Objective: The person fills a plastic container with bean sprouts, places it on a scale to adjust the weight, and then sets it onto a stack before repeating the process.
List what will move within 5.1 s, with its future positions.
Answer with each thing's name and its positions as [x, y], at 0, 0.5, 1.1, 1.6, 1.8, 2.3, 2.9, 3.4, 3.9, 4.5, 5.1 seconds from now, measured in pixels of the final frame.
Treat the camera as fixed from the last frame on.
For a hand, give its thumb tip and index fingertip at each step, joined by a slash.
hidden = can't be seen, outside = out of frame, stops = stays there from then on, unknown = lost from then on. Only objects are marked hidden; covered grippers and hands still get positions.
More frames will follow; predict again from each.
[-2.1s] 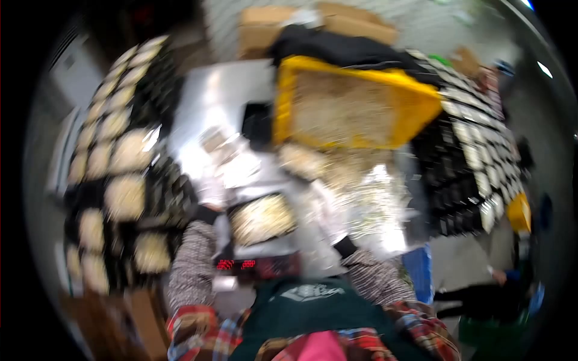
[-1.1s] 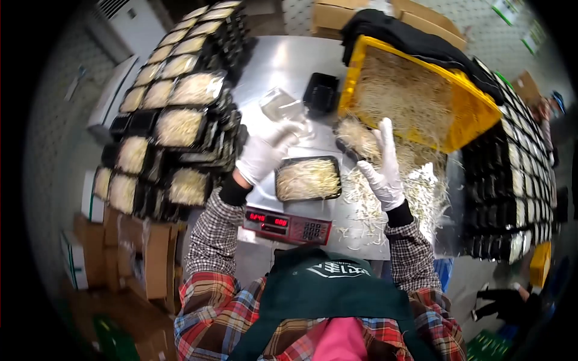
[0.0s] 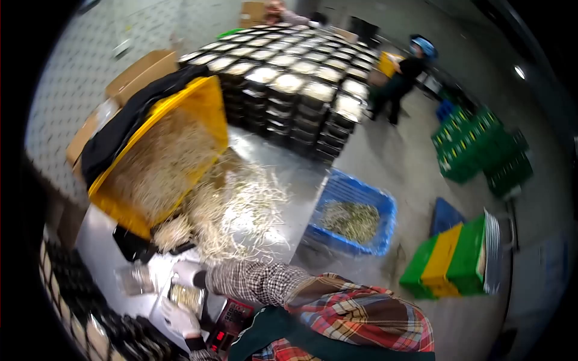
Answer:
black tray of bean sprouts: [185, 299] [186, 305] [187, 306] [185, 316] [185, 311] outside outside stops
clear plastic lid: [185, 298] [186, 305] [186, 305] [184, 317] [185, 311] outside outside stops
left hand: [179, 305]/[163, 298] [186, 291]/[176, 286] [189, 326]/[187, 321] [195, 316]/[200, 310] [196, 313]/[202, 311] outside outside [200, 287]/[179, 287] [214, 237]/[199, 235] [179, 231]/[178, 236] [161, 251]/[160, 250]
right hand: [177, 283]/[178, 276] [187, 286]/[191, 276] [187, 285]/[185, 274] [164, 313]/[161, 304] [163, 312]/[159, 305] [189, 293]/[182, 288] [229, 258]/[220, 243] [237, 231]/[218, 200] [213, 210]/[186, 204] [223, 203]/[202, 182] [187, 212]/[185, 208]

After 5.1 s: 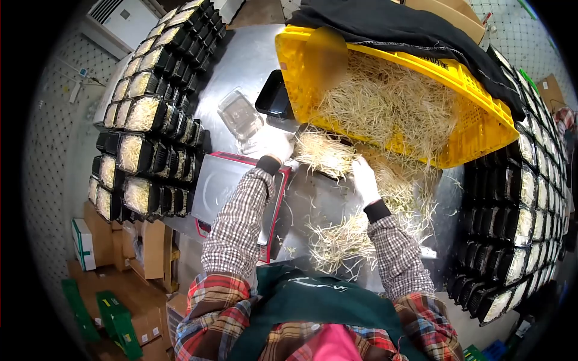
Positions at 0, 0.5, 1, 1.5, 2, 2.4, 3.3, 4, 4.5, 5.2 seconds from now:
black tray of bean sprouts: [323, 153] [247, 208] [239, 218] [237, 214] [241, 210] [242, 213] [242, 213] [231, 216] [249, 210] [239, 216]
handful of bean sprouts: hidden hidden hidden hidden hidden [385, 176] [297, 191] [232, 219] [260, 209] hidden
left hand: [290, 143]/[290, 139] [221, 215]/[223, 210] [235, 232]/[231, 202] [240, 226]/[234, 198] [246, 215]/[244, 193] [237, 222]/[237, 204] [201, 201]/[208, 181] [235, 237]/[220, 201] [245, 221]/[243, 192] [226, 229]/[215, 188]
right hand: [350, 165]/[354, 155] [267, 226]/[281, 180] [247, 228]/[232, 212] [249, 228]/[233, 200] [249, 217]/[244, 202] [377, 198]/[396, 161] [295, 204]/[290, 179] [248, 228]/[232, 191] [294, 203]/[295, 200] [368, 212]/[367, 209]

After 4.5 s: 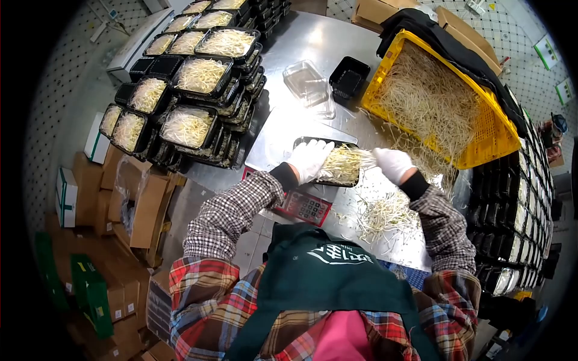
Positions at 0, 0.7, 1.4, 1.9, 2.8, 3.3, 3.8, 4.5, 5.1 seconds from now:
left hand: [322, 173]/[330, 144] [306, 177]/[314, 130] [330, 177]/[341, 147] [330, 160]/[331, 143] [331, 176]/[338, 140] [330, 175]/[336, 138] [331, 159]/[332, 141] [277, 139]/[274, 128] [315, 135]/[314, 118]
right hand: [379, 160]/[378, 159] [421, 184]/[418, 182] [369, 168]/[369, 159] [335, 159]/[340, 141] [335, 177]/[341, 137] [348, 162]/[343, 156] [356, 164]/[361, 142] [360, 192]/[376, 160] [358, 179]/[377, 148]

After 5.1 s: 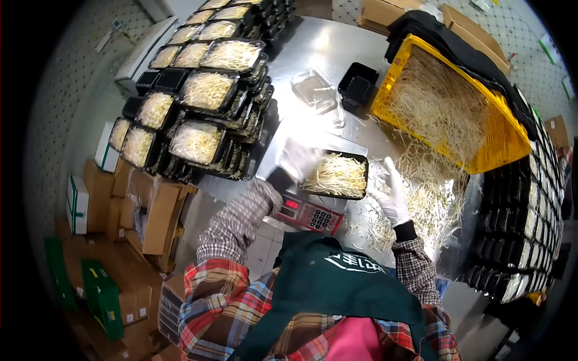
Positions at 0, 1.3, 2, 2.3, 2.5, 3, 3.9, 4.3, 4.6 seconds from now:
clear plastic lid: hidden [272, 110] [275, 118] [296, 136] [293, 132] [293, 134] [334, 194] [331, 173] [331, 177]
left hand: [325, 149]/[323, 132] [261, 93]/[263, 85] [246, 147]/[256, 139] [274, 158]/[283, 153] [271, 160]/[278, 154] [265, 160]/[273, 153] [337, 175]/[340, 166] [311, 140]/[310, 135] [305, 159]/[306, 154]
right hand: [368, 192]/[387, 160] [324, 144]/[321, 136] [384, 180]/[394, 160] [333, 177]/[326, 157] [337, 167]/[335, 146] [336, 177]/[335, 156] [386, 177]/[389, 159] [363, 154]/[365, 154] [356, 156]/[355, 158]

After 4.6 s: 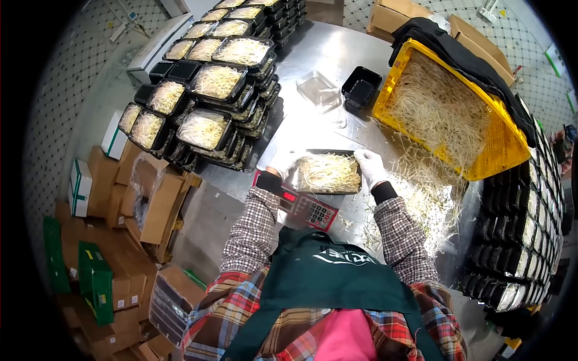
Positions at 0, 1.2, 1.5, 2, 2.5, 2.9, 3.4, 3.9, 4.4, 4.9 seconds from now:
black tray of bean sprouts: [329, 171] [328, 175] [325, 180] [330, 186] [332, 192] [332, 199] [332, 194] [347, 180] [340, 198] [309, 216]
clear plastic lid: [329, 171] [327, 175] [324, 180] [329, 188] [331, 199] [331, 207] [331, 205] [348, 189] [341, 204] [311, 220]
left hand: [305, 152]/[306, 148] [297, 179]/[296, 181] [291, 178]/[292, 178] [305, 177]/[304, 174] [313, 183]/[316, 175] [316, 189]/[320, 181] [327, 194]/[324, 184] [309, 197]/[301, 178] [307, 205]/[303, 196] [274, 232]/[265, 227]
right hand: [354, 153]/[353, 155] [351, 196]/[357, 195] [343, 205]/[349, 206] [358, 181]/[373, 162] [349, 183]/[353, 176] [349, 194]/[353, 184] [339, 196]/[344, 188] [385, 183]/[388, 180] [380, 188]/[382, 184] [343, 188]/[339, 183]

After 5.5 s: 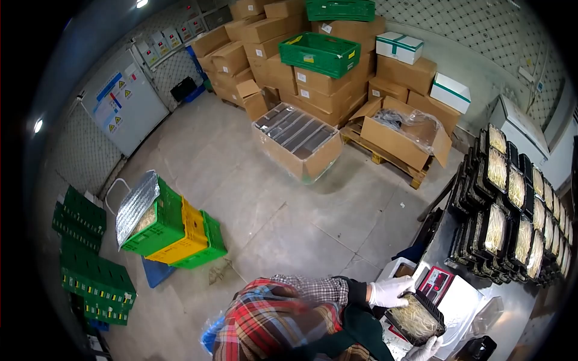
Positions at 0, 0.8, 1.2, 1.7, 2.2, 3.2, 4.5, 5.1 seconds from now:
black tray of bean sprouts: [415, 317] [509, 226] [509, 230] [504, 232] stops
clear plastic lid: [413, 319] [510, 226] [510, 230] stops
left hand: [405, 303]/[412, 292] [501, 229]/[495, 227] [500, 230]/[496, 234] [491, 221]/[487, 220] outside outside outside [491, 344]/[494, 338]
right hand: [432, 334]/[435, 329] outside/[447, 360] outside [380, 354]/outside outside outside outside outside

